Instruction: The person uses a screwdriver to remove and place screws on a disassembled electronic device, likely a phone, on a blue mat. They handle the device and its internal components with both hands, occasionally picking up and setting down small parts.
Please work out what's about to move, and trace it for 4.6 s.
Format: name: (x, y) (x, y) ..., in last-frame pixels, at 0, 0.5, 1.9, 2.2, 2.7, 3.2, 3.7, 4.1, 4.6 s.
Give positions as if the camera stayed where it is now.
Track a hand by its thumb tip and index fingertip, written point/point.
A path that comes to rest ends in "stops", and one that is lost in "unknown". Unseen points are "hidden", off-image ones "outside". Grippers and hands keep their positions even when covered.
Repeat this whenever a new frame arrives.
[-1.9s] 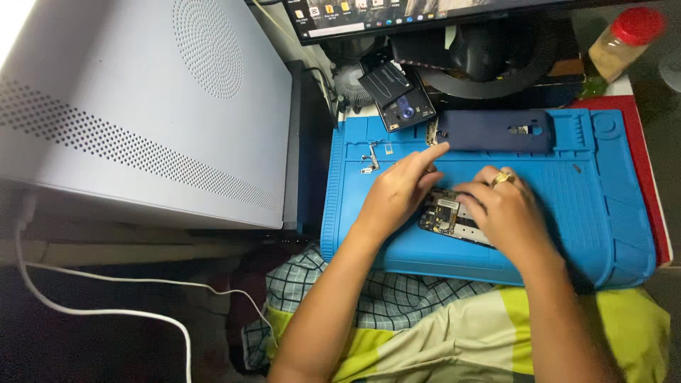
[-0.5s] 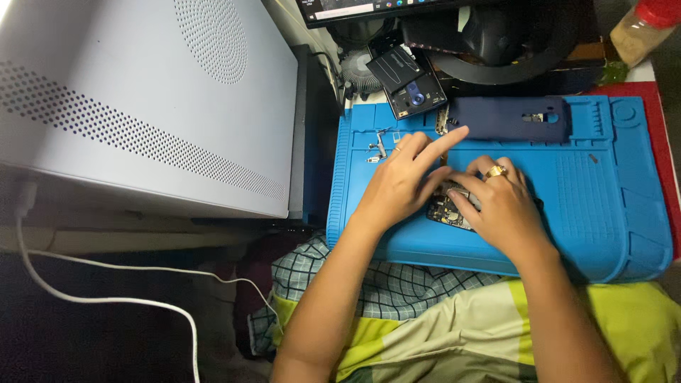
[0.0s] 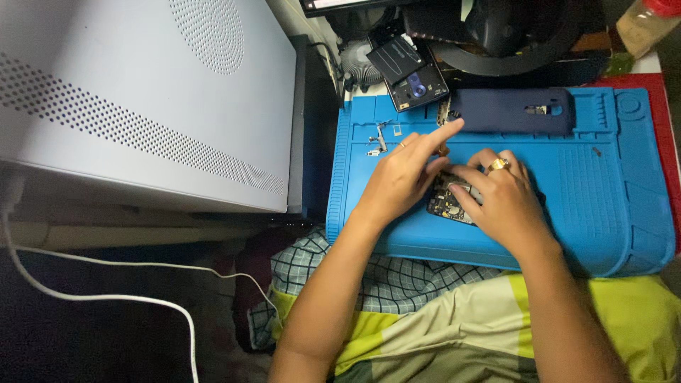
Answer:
gold precision screwdriver: (442, 151) (386, 126) (370, 127) (375, 128) (372, 123) (381, 121) (434, 148) (440, 150) (451, 163)
left hand: (446, 159)/(457, 120) (399, 136)/(391, 128) (373, 124)/(366, 122) (373, 126)/(375, 114) (382, 129)/(375, 128) (395, 129)/(380, 114) (444, 159)/(435, 120) (448, 164)/(448, 122) (456, 173)/(468, 138)

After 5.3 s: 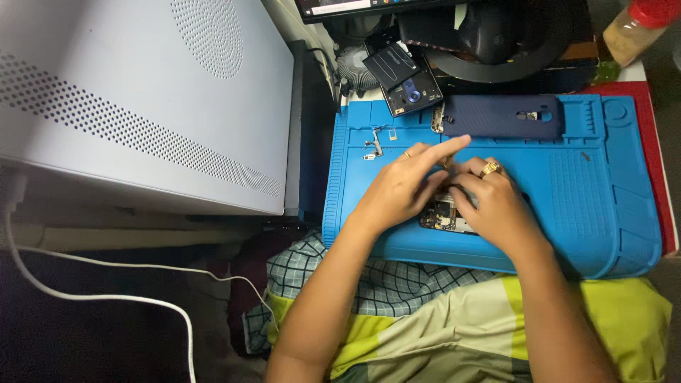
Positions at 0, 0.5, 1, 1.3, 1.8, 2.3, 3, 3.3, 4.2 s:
gold precision screwdriver: (447, 165) (448, 165) (447, 165) (440, 156) (382, 130) (375, 126) (358, 126) (361, 128) (415, 147)
opened phone with exposed circuit board: (463, 214) (463, 213) (462, 211) (463, 211) (462, 210) (463, 210) (463, 210) (464, 210) (469, 193)
left hand: (445, 175)/(463, 138) (448, 178)/(464, 138) (447, 176)/(463, 136) (443, 169)/(442, 122) (390, 140)/(380, 142) (384, 134)/(375, 134) (363, 125)/(359, 123) (367, 127)/(363, 124) (422, 154)/(410, 120)
right hand: (449, 180)/(451, 187) (448, 182)/(451, 186) (450, 182)/(451, 186) (452, 183)/(449, 184) (452, 185)/(445, 186) (452, 183)/(447, 190) (455, 187)/(441, 189) (454, 187)/(441, 188) (454, 217)/(455, 173)

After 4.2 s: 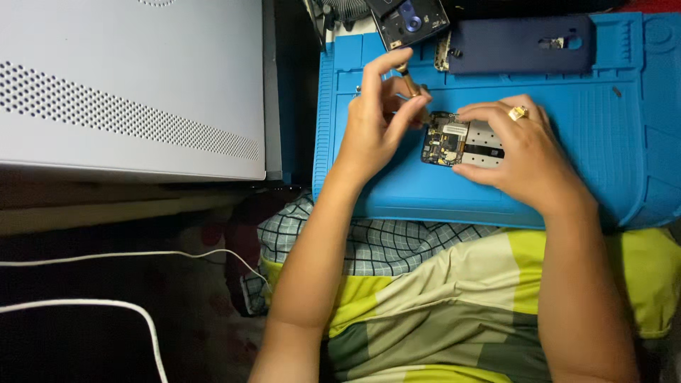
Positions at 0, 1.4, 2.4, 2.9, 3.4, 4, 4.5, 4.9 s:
gold precision screwdriver: (414, 91) (439, 107) (441, 100) (439, 100) (430, 94) (371, 75) (363, 70) (390, 83)
left hand: (422, 99)/(407, 56) (437, 120)/(449, 85) (435, 124)/(452, 75) (437, 121)/(450, 77) (430, 114)/(436, 66) (380, 87)/(370, 90) (374, 85)/(362, 86) (403, 93)/(387, 56)

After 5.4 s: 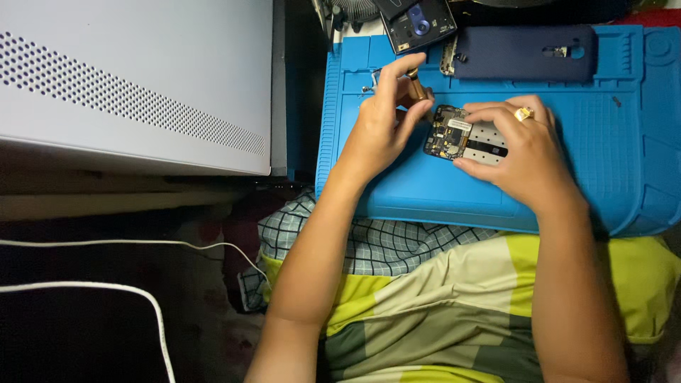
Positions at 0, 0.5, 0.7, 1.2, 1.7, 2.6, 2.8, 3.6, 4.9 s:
gold precision screwdriver: (419, 90) (430, 97) (442, 113) (444, 112) (444, 107) (368, 67) (369, 68) (452, 112) (475, 123)
left hand: (428, 102)/(421, 58) (433, 111)/(435, 64) (442, 125)/(464, 88) (440, 124)/(466, 88) (437, 122)/(460, 77) (380, 80)/(371, 83) (380, 80)/(373, 82) (457, 121)/(454, 77) (467, 134)/(491, 93)

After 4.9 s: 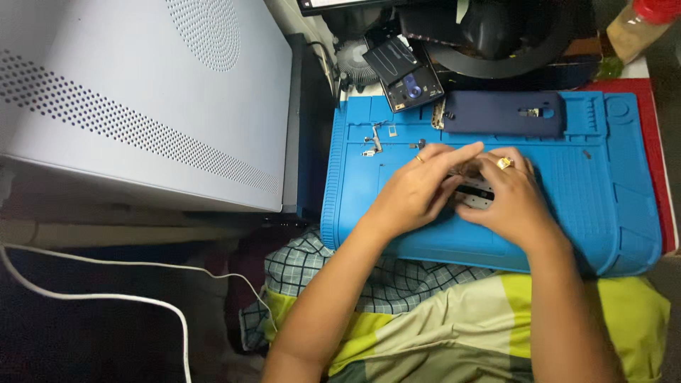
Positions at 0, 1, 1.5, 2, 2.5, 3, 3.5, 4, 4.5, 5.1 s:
gold precision screwdriver: (464, 169) (467, 172) (466, 172) (466, 172) (460, 171) (390, 134) (367, 128) (363, 127) (418, 152) (422, 154)
left hand: (458, 178)/(475, 145) (462, 182)/(484, 150) (465, 183)/(481, 150) (464, 183)/(481, 148) (464, 185)/(469, 147) (400, 140)/(386, 137) (377, 131)/(369, 126) (369, 127)/(362, 122) (426, 161)/(417, 127) (430, 165)/(424, 132)
right hand: (461, 207)/(464, 172) (462, 209)/(471, 177) (459, 206)/(468, 180) (461, 207)/(473, 184) (460, 205)/(465, 174) (456, 207)/(459, 170) stops

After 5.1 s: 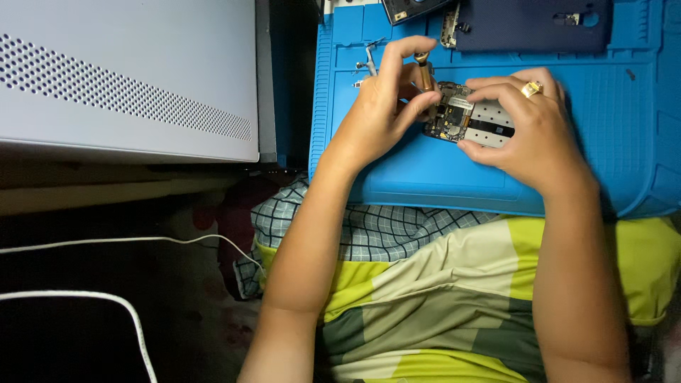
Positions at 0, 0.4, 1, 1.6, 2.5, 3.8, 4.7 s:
gold precision screwdriver: (427, 80) (439, 89) (444, 90) (445, 91) (444, 91) (360, 42) (344, 45)
left hand: (437, 95)/(431, 48) (440, 102)/(451, 58) (451, 107)/(454, 73) (447, 107)/(462, 65) (443, 113)/(461, 65) (372, 50)/(363, 44) (345, 42)/(343, 29)
right hand: (464, 145)/(473, 101) (465, 143)/(474, 100) (463, 147)/(470, 102) (462, 146)/(468, 101) (463, 148)/(469, 104) (460, 151)/(484, 90) (462, 149)/(478, 101)

